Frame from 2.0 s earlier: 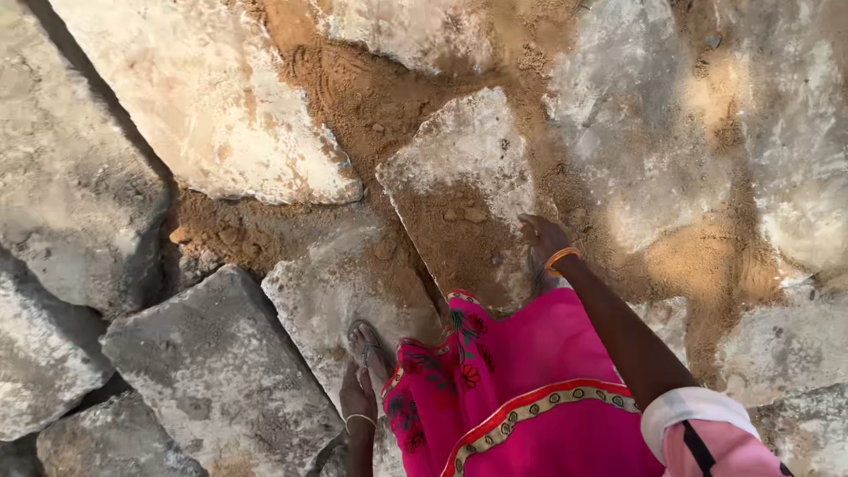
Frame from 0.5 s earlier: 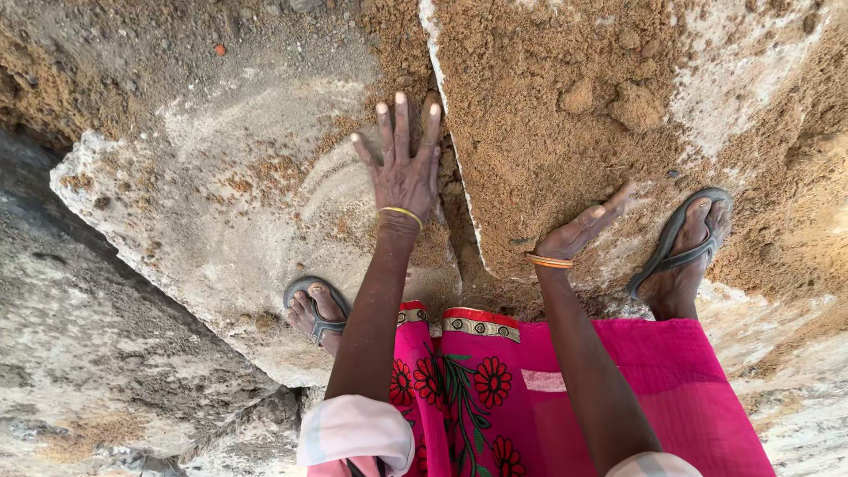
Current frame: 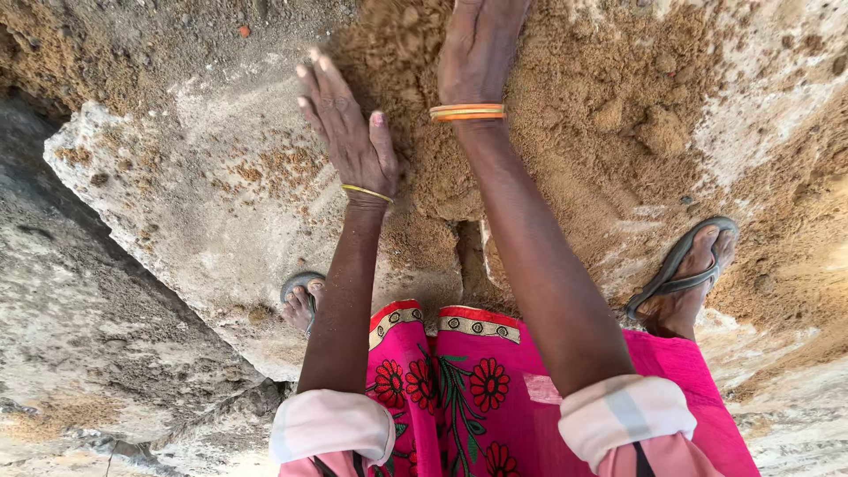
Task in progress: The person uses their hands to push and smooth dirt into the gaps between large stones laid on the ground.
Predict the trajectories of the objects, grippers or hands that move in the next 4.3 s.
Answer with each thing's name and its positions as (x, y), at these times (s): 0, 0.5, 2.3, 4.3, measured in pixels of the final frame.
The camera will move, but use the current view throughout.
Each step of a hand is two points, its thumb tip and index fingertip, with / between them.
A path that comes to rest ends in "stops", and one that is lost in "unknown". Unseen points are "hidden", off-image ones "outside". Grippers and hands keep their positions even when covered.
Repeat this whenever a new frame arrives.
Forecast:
loose brown dirt: (497, 126) (497, 107) (427, 1) hidden
left hand: (371, 112)/(321, 64) (337, 52)/(276, 19) (343, 58)/(287, 21) (362, 71)/(314, 29)
right hand: (486, 30)/outside (665, 190)/(689, 155) outside unknown

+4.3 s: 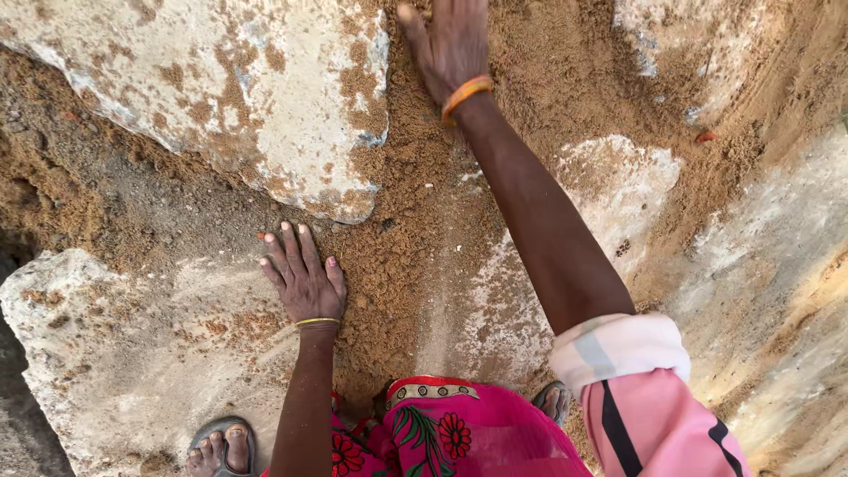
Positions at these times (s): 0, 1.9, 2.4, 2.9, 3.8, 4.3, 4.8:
loose brown dirt: hidden (372, 392) (387, 382) (387, 398) (373, 419) (377, 449) (381, 476)
left hand: (332, 262)/(304, 230) (317, 410)/(281, 385) (359, 362)/(328, 330) (382, 377)/(380, 341) (274, 360)/(227, 347) (287, 345)/(247, 329) (329, 375)/(322, 341)

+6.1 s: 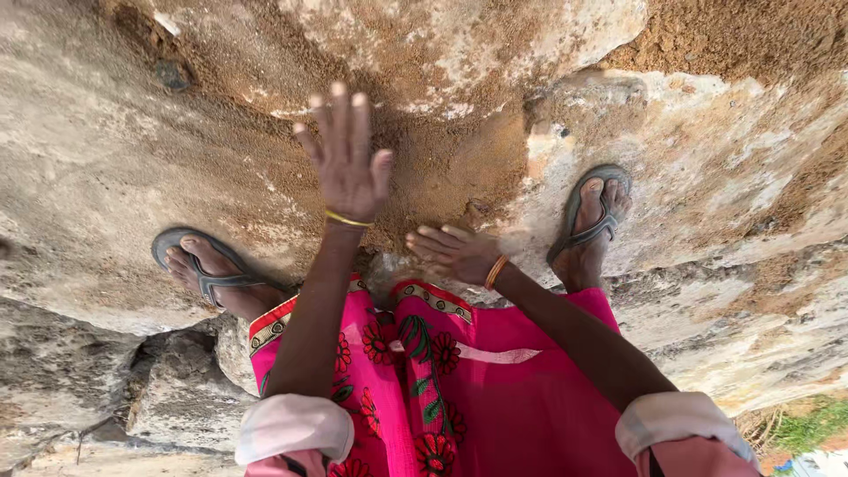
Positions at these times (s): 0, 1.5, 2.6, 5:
loose brown dirt: (444, 172) (405, 136) (443, 124) (317, 159)
left hand: (380, 143)/(355, 95) outside outside outside
right hand: (431, 269)/(414, 238) (373, 95)/(346, 32) outside unknown

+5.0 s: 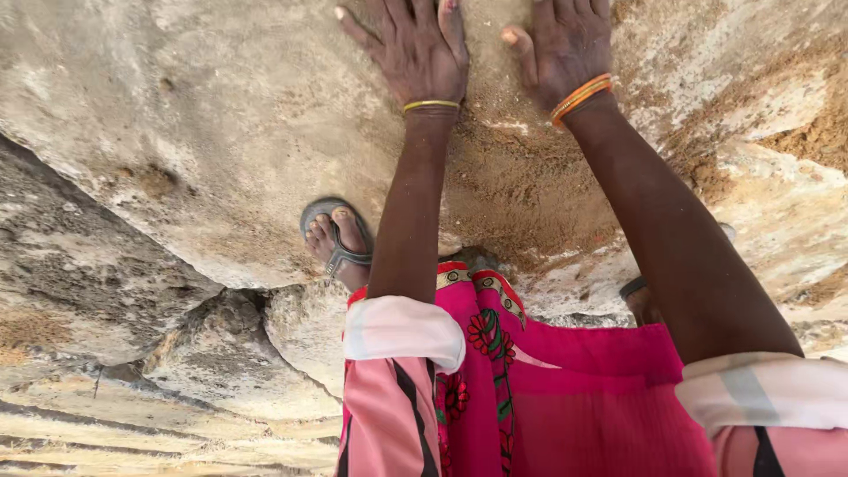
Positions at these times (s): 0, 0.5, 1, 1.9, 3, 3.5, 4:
loose brown dirt: (517, 179) (541, 206) (549, 196) (533, 189) (520, 184) (543, 193) (541, 173)
left hand: (451, 5)/outside (486, 120)/(451, 68) (445, 84)/(409, 42) (575, 270)/(576, 239) (416, 165)/(387, 125) (455, 165)/(420, 119) (552, 191)/(560, 159)

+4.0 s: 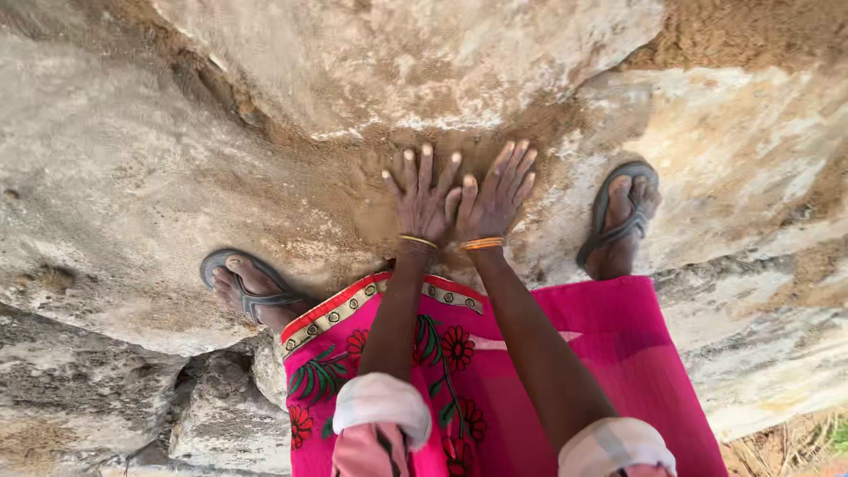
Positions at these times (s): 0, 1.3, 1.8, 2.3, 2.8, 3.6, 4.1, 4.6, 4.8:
left hand: (453, 192)/(448, 159) outside outside outside outside unknown
right hand: (463, 182)/(502, 148) outside unknown

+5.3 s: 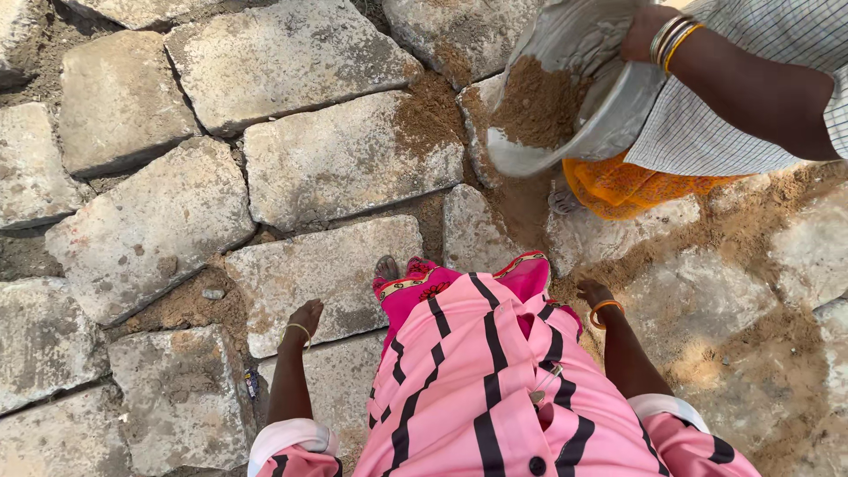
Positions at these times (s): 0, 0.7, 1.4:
left hand: (327, 300)/(321, 295) (337, 307)/(331, 305) (350, 323)/(346, 321)
right hand: (572, 270)/(563, 267) (604, 258)/(599, 254) (590, 224)/(589, 225)

